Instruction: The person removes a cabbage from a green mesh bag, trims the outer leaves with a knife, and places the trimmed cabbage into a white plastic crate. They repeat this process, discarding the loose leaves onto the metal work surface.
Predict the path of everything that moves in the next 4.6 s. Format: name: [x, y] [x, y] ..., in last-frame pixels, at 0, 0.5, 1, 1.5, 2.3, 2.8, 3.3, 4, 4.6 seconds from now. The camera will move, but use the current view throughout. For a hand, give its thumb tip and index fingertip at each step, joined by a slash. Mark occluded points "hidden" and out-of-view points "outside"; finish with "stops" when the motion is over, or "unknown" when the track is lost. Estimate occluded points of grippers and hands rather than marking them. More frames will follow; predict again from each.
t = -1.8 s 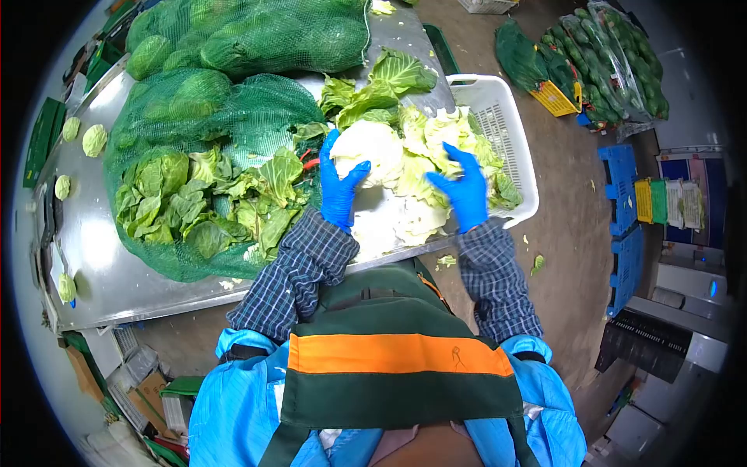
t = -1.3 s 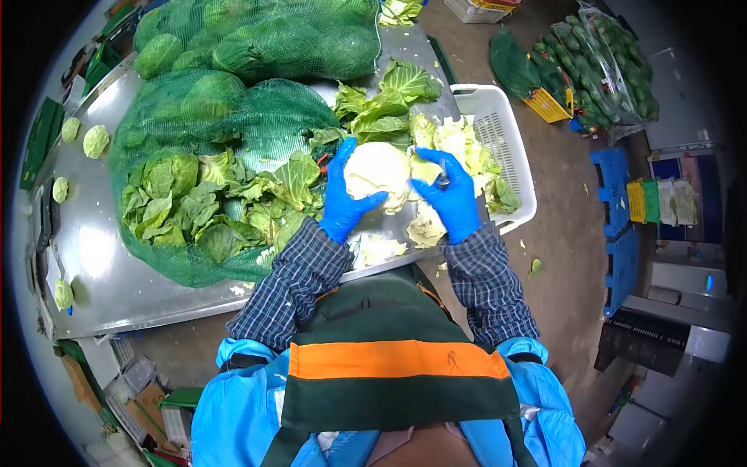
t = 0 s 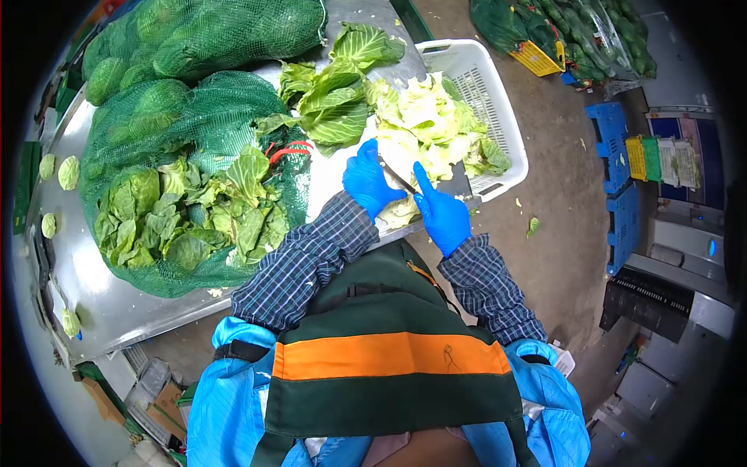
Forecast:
pale peeled cabbage: [386, 167] [396, 161] [387, 169] [387, 178] [379, 188] [377, 190] [362, 166] [349, 150] [350, 154]
knife: [399, 179] hidden hidden hidden [399, 170] [395, 169] [459, 136] [433, 123] [448, 118]
pile of pale cabbage leaves: [427, 123] [427, 123] [444, 125] [452, 127] [449, 137] stops
left hand: [405, 193]/[372, 143] [412, 190]/[382, 143] [400, 190]/[368, 145] [391, 206]/[365, 154] [387, 212]/[364, 166] [391, 199]/[358, 169] [374, 184]/[333, 141] [368, 175]/[313, 130] [309, 163]/[334, 127]
right hand: [417, 197]/[419, 165] [421, 173]/[421, 145] [435, 165]/[439, 140] [451, 151]/[447, 141] [397, 205]/[400, 179] [391, 204]/[388, 187] [435, 150]/[448, 126] [413, 168]/[413, 159] [419, 128]/[410, 124]

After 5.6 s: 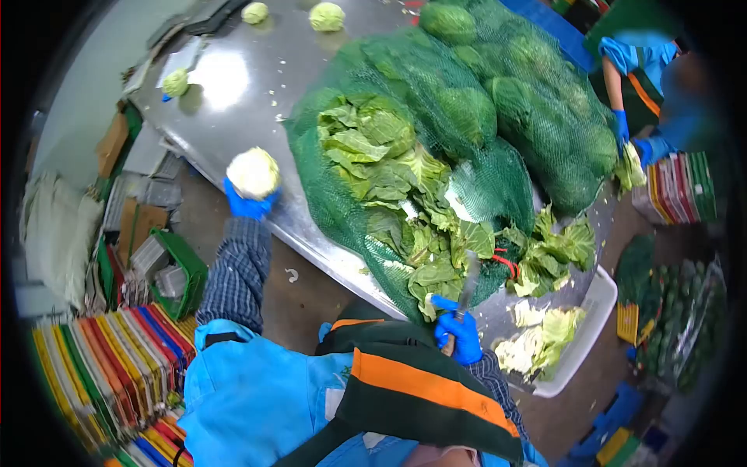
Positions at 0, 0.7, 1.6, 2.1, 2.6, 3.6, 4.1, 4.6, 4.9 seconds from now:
pale peeled cabbage: [253, 173] outside stops
large cabbage with outer leaves: hidden [466, 114] [458, 156] [495, 221] [523, 327] [543, 341] [544, 338] [535, 333] [551, 343]
knife: [467, 292] [539, 81] [506, 154] [541, 251] [539, 340] hidden hidden hidden hidden
open green mesh bag: [403, 169] [416, 161] [412, 167] stops
left hand: [231, 173]/[249, 159] [455, 107]/[456, 91] [442, 175]/[422, 130] [457, 244]/[488, 184] [507, 349]/[552, 331] [534, 363]/[562, 314] [534, 357]/[565, 311] [532, 357]/[561, 311] [545, 358]/[568, 322]
right hand: [444, 320]/[437, 303] [518, 95]/[525, 93] [491, 169]/[499, 155] [528, 248]/[520, 236] [530, 339]/[524, 332] [534, 361]/[537, 356] [535, 368]/[537, 364] [528, 345]/[553, 329] [552, 363]/[576, 345]

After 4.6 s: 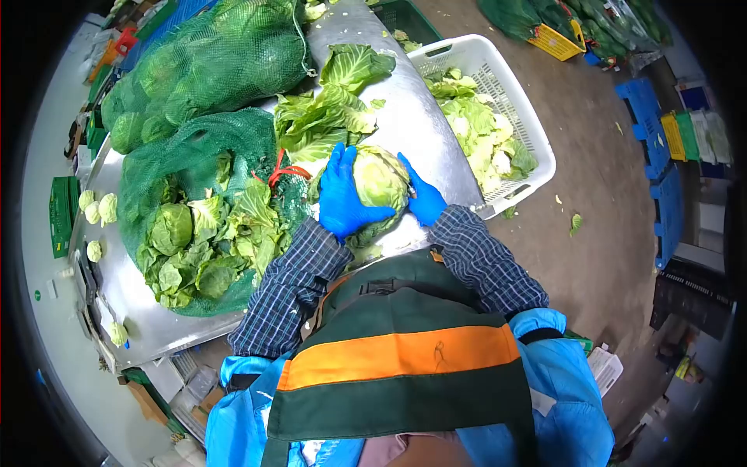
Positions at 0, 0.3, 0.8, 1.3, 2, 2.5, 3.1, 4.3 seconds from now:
large cabbage with outer leaves: [373, 187] [383, 180] [365, 171] [373, 173] [383, 168] [390, 169] [409, 156] [386, 156]
knife: hidden hidden [482, 135] [445, 172] hidden hidden [461, 159] [425, 139]
left hand: [390, 210]/[350, 150] [396, 197]/[360, 149] [364, 185]/[334, 145] [370, 191]/[345, 140] [395, 187]/[354, 138] [400, 192]/[368, 139] [413, 173]/[390, 120] [375, 184]/[352, 142]
right hand: [404, 193]/[401, 156] [428, 184]/[418, 144] [468, 155]/[490, 134] [432, 205]/[442, 183] [412, 158]/[406, 125] [448, 138]/[446, 112] [428, 147]/[423, 182] [414, 159]/[419, 164]

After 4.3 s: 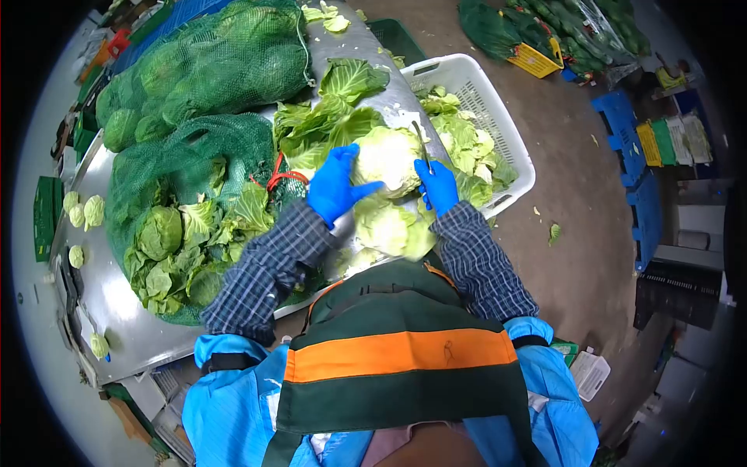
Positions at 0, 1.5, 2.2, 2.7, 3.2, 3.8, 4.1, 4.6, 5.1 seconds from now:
large cabbage with outer leaves: [386, 161] [392, 158] [392, 147] [379, 177] [393, 174] [388, 168] [392, 163] [391, 165] [388, 152]
knife: [421, 147] hidden hidden [444, 145] [421, 158] [404, 169] [407, 161] [415, 156] [423, 151]
left hand: [377, 187]/[356, 146] [415, 188]/[373, 138] [405, 172]/[374, 125] [379, 210]/[363, 153] [375, 181]/[388, 130] [395, 198]/[379, 138] [403, 194]/[382, 135] [404, 197]/[380, 142] [402, 167]/[359, 138]
right hand: [412, 165]/[414, 171] [418, 163]/[418, 148] [415, 152]/[415, 132] [437, 157]/[453, 136] [414, 186]/[415, 150] [412, 194]/[414, 165] [412, 184]/[418, 158] [435, 151]/[434, 137] [400, 178]/[420, 153]

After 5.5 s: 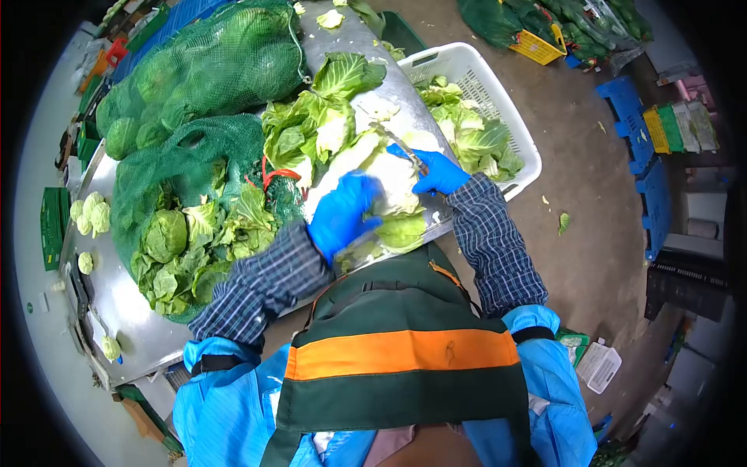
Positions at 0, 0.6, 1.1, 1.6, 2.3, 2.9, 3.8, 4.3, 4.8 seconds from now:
large cabbage with outer leaves: [388, 182] [378, 161] [378, 151] [386, 152] [373, 184] [366, 187] [370, 196] [364, 208] [370, 199]
knife: [400, 147] [392, 164] [387, 154] hidden hidden hidden [349, 163] [368, 166] [386, 169]
left hand: [378, 231]/[379, 179] [397, 187]/[360, 141] [401, 173]/[368, 136] [407, 176]/[377, 134] [375, 209]/[355, 159] [385, 199]/[351, 155] [385, 213]/[363, 156] [370, 240]/[356, 185] [387, 214]/[361, 175]
right hand: [412, 190]/[395, 150] [413, 190]/[413, 155] [408, 179]/[403, 151] [415, 173]/[411, 146] [440, 164]/[431, 174] [421, 186]/[402, 161] [367, 159]/[371, 138] [387, 174]/[395, 139] [395, 202]/[399, 182]

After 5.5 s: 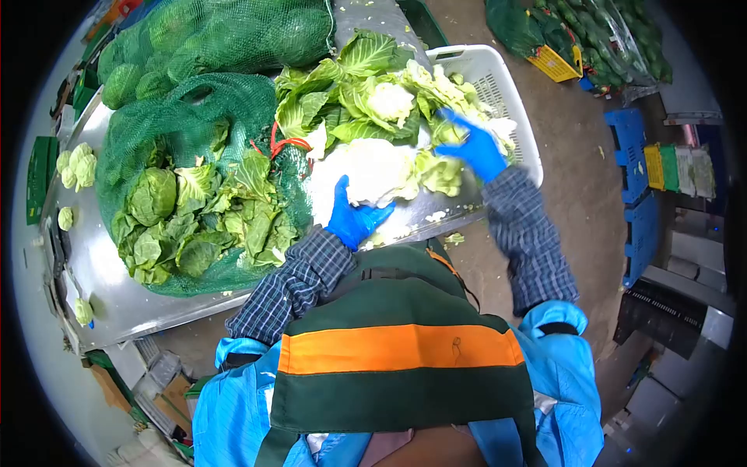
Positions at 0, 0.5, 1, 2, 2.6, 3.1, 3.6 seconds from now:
large cabbage with outer leaves: [364, 170] [386, 155] [386, 149] [371, 171] [361, 167] [354, 169] [372, 191]
knife: hidden hidden [396, 140] hidden [407, 158] [402, 133] [395, 136]
left hand: [346, 176]/[371, 181] [401, 182]/[370, 120] [405, 168]/[367, 111] [380, 193]/[361, 123] [373, 190]/[341, 129] [352, 179]/[337, 139] [346, 168]/[371, 164]
right hand: [442, 148]/[448, 112] [417, 154]/[435, 117] [415, 171]/[414, 141] [384, 158]/[396, 114] [395, 165]/[397, 169] [395, 159]/[391, 151] [398, 176]/[398, 167]

